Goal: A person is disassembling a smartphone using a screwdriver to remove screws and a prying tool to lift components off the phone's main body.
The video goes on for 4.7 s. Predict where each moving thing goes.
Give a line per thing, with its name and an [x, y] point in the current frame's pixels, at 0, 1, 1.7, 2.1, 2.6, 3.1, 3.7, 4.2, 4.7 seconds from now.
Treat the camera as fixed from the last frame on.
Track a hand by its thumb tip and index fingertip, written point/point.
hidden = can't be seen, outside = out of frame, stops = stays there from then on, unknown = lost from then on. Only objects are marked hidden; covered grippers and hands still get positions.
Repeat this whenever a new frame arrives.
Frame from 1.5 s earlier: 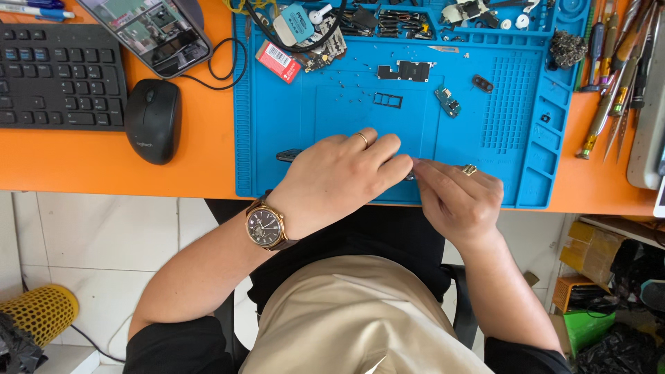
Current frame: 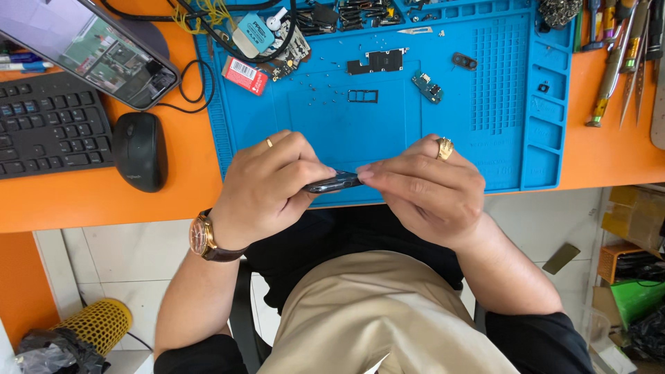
black smartphone: [338, 182] [246, 175] [311, 192] [326, 186] [348, 171] [341, 169] [331, 174] [316, 176] [361, 164]
left hand: [314, 175]/[329, 177] [258, 186]/[249, 172] [296, 184]/[296, 189] [355, 177]/[360, 191] [378, 162]/[381, 173] [382, 154]/[370, 180] [332, 193]/[320, 150] [333, 187]/[325, 146] [285, 131]/[291, 173]
right hand: [377, 177]/[367, 183] [295, 168]/[286, 173] [352, 175]/[345, 186] [410, 182]/[403, 186] [424, 163]/[416, 170] [425, 161]/[408, 167] [400, 175]/[395, 175] [331, 184]/[333, 188] [270, 211]/[293, 214]

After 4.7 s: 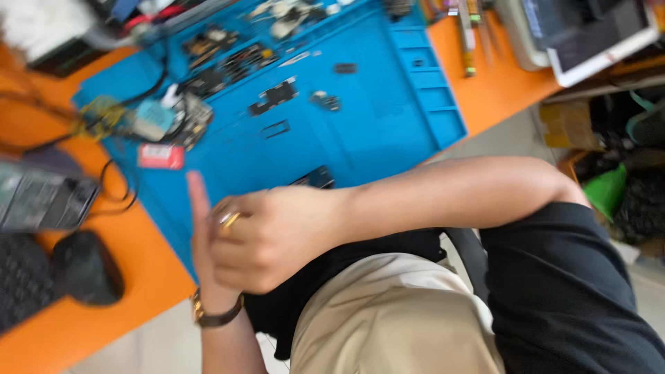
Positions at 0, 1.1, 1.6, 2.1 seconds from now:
black smartphone: [296, 189] [285, 194] [251, 210] [237, 206]
left hand: [222, 188]/[242, 223] [287, 207]/[233, 194] [268, 230]/[267, 211] [247, 231]/[245, 210]
right hand: [213, 269]/[242, 261] [319, 223]/[278, 184] [282, 241]/[232, 188] [269, 225]/[221, 175]

